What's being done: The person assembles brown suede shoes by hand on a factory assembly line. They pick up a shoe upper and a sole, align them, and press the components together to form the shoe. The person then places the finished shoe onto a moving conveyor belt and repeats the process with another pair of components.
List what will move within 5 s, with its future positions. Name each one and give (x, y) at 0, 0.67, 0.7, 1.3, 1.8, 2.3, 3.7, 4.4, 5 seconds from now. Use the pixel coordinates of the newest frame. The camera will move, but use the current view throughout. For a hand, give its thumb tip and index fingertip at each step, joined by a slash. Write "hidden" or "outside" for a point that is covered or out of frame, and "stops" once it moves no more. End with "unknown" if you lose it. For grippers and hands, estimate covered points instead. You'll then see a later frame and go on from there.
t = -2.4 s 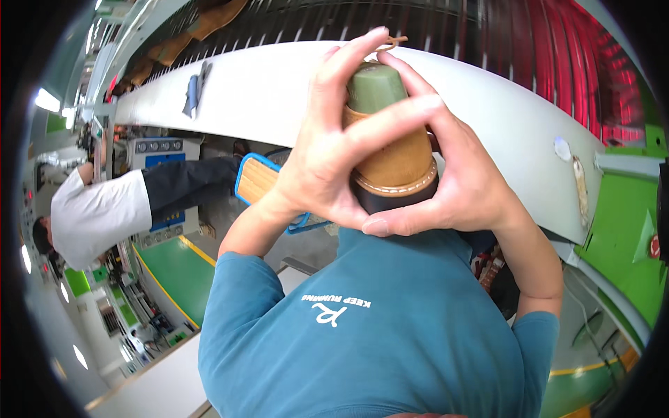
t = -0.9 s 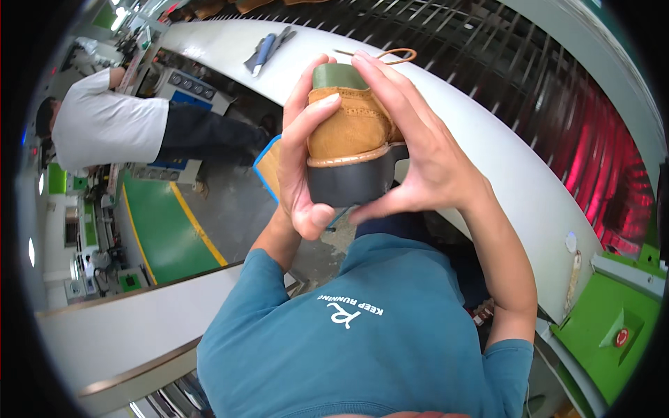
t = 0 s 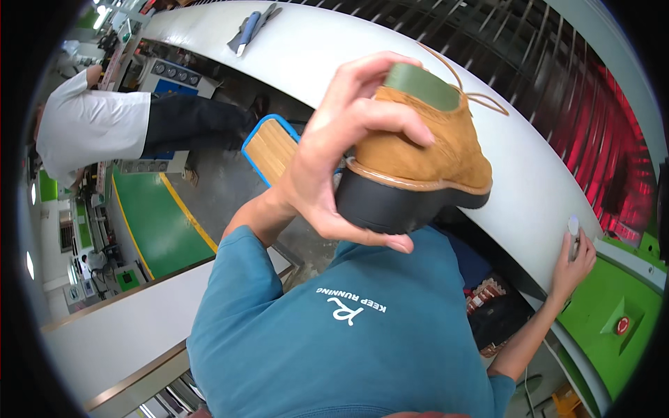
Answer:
brown suede shoe with black sole: (418, 157) (458, 190) (457, 193) (460, 234) (470, 221) (458, 224) (444, 165) (426, 150) (445, 186)
tape-wrapped hand tool: (573, 254) (583, 272) (588, 274) (530, 262) (532, 254) (549, 256) (576, 267) stops
left hand: (406, 244)/(434, 130) (433, 276)/(492, 171) (431, 276)/(491, 174) (446, 302)/(498, 222) (454, 293)/(503, 225) (449, 280)/(494, 219) (392, 232)/(425, 147) (364, 208)/(372, 87) (385, 235)/(365, 162)
right hand: (568, 236)/(585, 227) (593, 254)/(595, 249) (601, 256)/(600, 249) (651, 211)/(629, 228) (648, 228)/(623, 235) (647, 129)/(624, 158) (487, 234)/(538, 174) (455, 202)/(480, 145) (559, 148)/(519, 121)

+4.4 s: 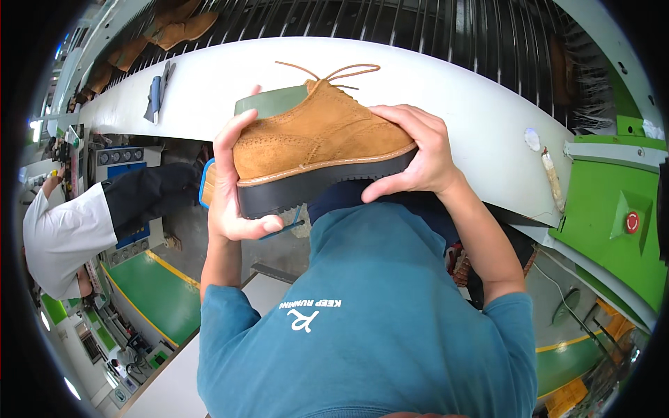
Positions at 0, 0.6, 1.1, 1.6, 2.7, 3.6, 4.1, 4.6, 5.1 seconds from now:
brown suede shoe with black sole: (319, 141) (367, 158) (419, 191) (424, 196) (436, 160) hidden hidden hidden hidden
left hand: (281, 222)/(248, 110) (335, 231)/(276, 177) (369, 215)/(373, 203) (369, 237)/(374, 219) (357, 206)/(382, 205) unknown
right hand: (375, 175)/(382, 106) (473, 68)/(421, 62) (450, 204)/(434, 109) (463, 201)/(444, 143) (493, 180)/(476, 59) unknown

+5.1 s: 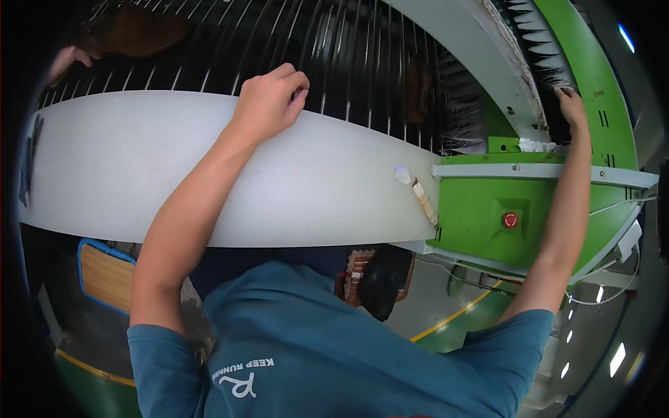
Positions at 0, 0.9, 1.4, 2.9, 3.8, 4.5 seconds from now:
black sole with tan welt: hidden (568, 87) hidden hidden (400, 111) (347, 106)
left hand: (301, 91)/(302, 89) (305, 105)/(305, 102) (301, 110)/(295, 106) (312, 109)/(305, 105) (413, 38)/outside (374, 25)/(349, 15)
right hand: (554, 85)/(559, 86) (553, 85)/(552, 95) (502, 71)/(504, 74) (540, 71)/(537, 67) (466, 13)/outside (416, 20)/(393, 2)

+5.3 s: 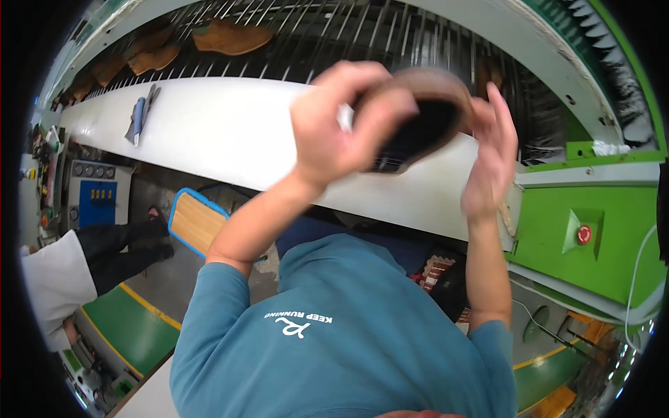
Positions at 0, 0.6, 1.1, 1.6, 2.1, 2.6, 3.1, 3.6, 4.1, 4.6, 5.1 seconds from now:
black sole with tan welt: (413, 120) (374, 118) (348, 118) (340, 114) (378, 104) (387, 112) (386, 119) (392, 104) (389, 87) (401, 91) hidden
brown suede upper on green last: (488, 73) (524, 106) (457, 142) (441, 137) (450, 161) (447, 161) (454, 167) (430, 173) (412, 172) stops
left hand: (401, 99)/(389, 78) (365, 64)/(361, 71) (335, 65)/(334, 73) (332, 65)/(330, 66) (375, 65)/(364, 33) (393, 79)/(387, 46) (407, 81)/(403, 47) (416, 101)/(421, 62) (411, 93)/(415, 60) (447, 151)/(430, 72) unknown
right hand: (490, 153)/(489, 91) (510, 102)/(532, 92) (498, 141)/(452, 117) (431, 174)/(445, 129) (413, 209)/(468, 168) (411, 210)/(463, 172) (424, 222)/(452, 188) (394, 241)/(450, 190) (386, 246)/(439, 179) (385, 248)/(433, 177) (383, 250)/(432, 174)

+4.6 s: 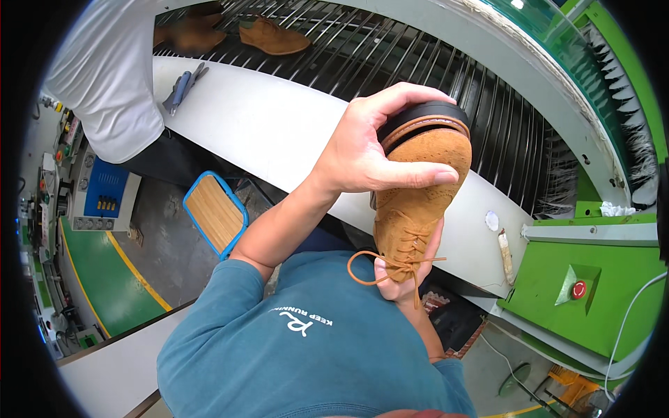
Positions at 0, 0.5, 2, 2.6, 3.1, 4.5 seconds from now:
black sole with tan welt: (418, 119) hidden (427, 122) (425, 120) (426, 122) (431, 128)

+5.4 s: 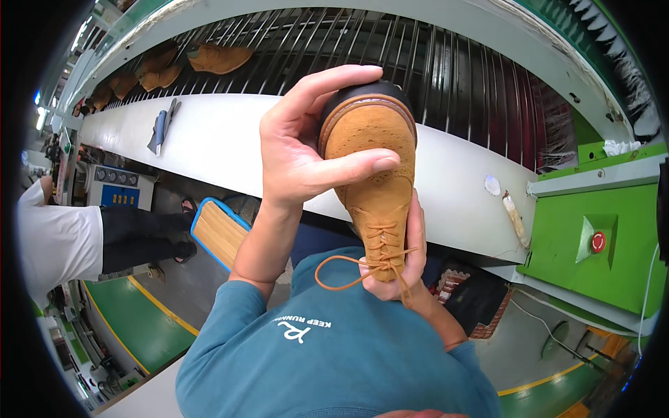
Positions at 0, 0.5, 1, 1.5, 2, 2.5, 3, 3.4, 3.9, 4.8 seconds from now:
black sole with tan welt: (366, 98) (367, 100) (362, 118) (408, 118) (431, 121) (421, 119) (413, 112) (405, 103) (390, 115) (389, 170)
brown suede upper on green last: (374, 183) (364, 188) (402, 199) (461, 183) (469, 174) (466, 171) (464, 166) (462, 166) (462, 156) (404, 209)
left hand: (393, 161)/(369, 67) (381, 162)/(358, 63) (409, 177)/(400, 88) (421, 180)/(414, 102) (422, 162)/(417, 112) (414, 157)/(411, 108) (405, 140)/(408, 113) (386, 106)/(431, 89) (374, 102)/(415, 80) (366, 215)/(366, 167)
right hand: (364, 261)/(414, 189) (360, 264)/(407, 193) (375, 266)/(424, 195) (430, 246)/(458, 193) (465, 235)/(472, 180) (465, 233)/(474, 178) (444, 229)/(472, 180) (446, 242)/(466, 189) (444, 234)/(467, 183) (437, 233)/(412, 198)

